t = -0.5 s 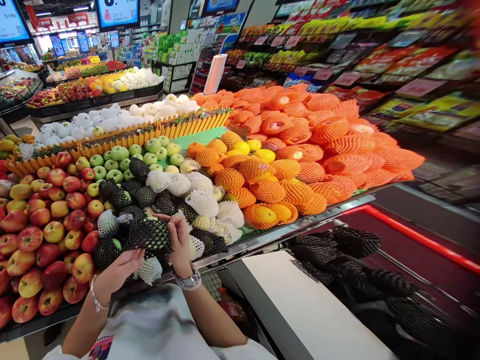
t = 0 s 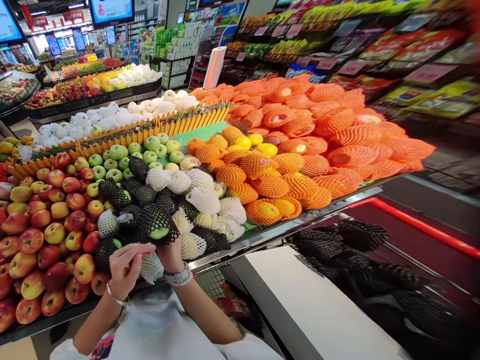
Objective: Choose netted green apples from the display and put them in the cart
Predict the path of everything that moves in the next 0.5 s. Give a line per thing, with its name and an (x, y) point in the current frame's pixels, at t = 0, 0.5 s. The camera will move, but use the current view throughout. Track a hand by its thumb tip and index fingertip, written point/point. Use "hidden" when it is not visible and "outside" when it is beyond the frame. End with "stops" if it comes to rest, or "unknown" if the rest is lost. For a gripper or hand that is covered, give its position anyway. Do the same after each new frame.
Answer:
green apple: (157, 228) (154, 237)
black foam net: (156, 223) (152, 235)
right hand: (165, 223)/(161, 220) (173, 226)/(172, 229)

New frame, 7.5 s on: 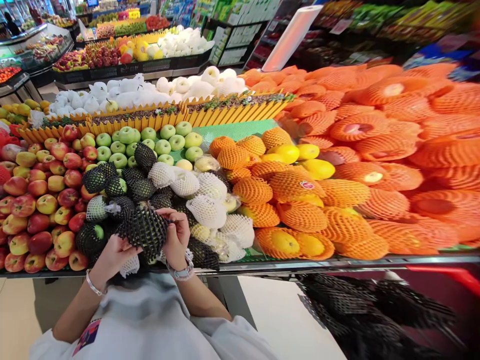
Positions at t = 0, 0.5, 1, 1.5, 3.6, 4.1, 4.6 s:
green apple: (146, 230) (136, 224) (135, 231) (129, 232) (131, 189) stops
black foam net: (145, 230) (134, 224) (132, 230) (128, 232) (131, 187) stops
black foam net: hidden hidden hidden hidden hidden (164, 255) (140, 239)
left hand: (141, 249)/(132, 246) (126, 227)/(126, 232) (125, 230)/(122, 228) (126, 242)/(121, 223) (123, 310)/(132, 305) (150, 253)/(154, 241) (131, 235)/(129, 233)
right hand: (170, 222)/(167, 224) (156, 229)/(159, 229) (130, 258)/(145, 212) (135, 261)/(148, 211) unknown

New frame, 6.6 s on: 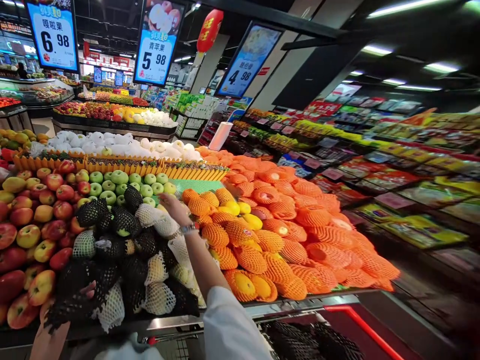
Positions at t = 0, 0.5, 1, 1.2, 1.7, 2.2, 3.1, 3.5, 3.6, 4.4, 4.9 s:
pale yellow-green apple: hidden hidden hidden (169, 208) (140, 280) (135, 278) (132, 280) (134, 285) (135, 286) hidden hidden
black foam net: hidden (69, 305) (88, 287) (110, 272) (128, 282) (135, 279) (134, 287) (138, 292) (139, 293) hidden hidden

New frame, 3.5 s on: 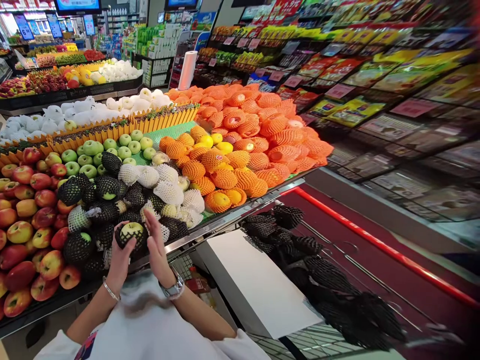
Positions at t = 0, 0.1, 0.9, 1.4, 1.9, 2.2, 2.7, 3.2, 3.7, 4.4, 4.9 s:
black foam net: hidden hidden hidden hidden (344, 312) (305, 260) (153, 209) (145, 235) (140, 234) (99, 250) (90, 267)
right hand: (147, 236)/(147, 213) (142, 242)/(142, 219) (220, 248)/(215, 242) (304, 282)/(306, 285) (322, 295)/(323, 300) (306, 264)/(299, 263) (166, 219)/(175, 219) (151, 219)/(156, 214) (146, 226)/(148, 225) (124, 167)/(123, 169) unknown

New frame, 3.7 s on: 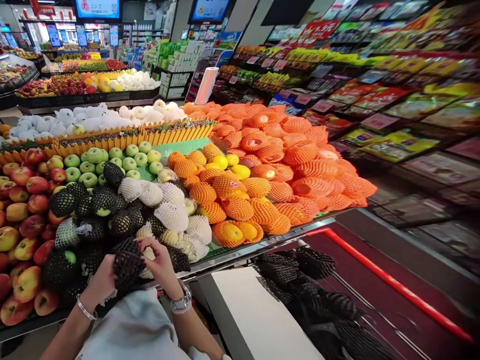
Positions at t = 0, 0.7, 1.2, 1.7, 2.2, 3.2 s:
green apple: (154, 179) hidden hidden (124, 160) (111, 232) (146, 237)
black foam net: (128, 262) (81, 271) (67, 290) (81, 271) (98, 248) (139, 235)
left hand: (126, 271)/(124, 264) (83, 273)/(93, 261) (48, 287)/(68, 272) unknown
right hand: (136, 254)/(139, 253) (120, 183)/(121, 184) unknown

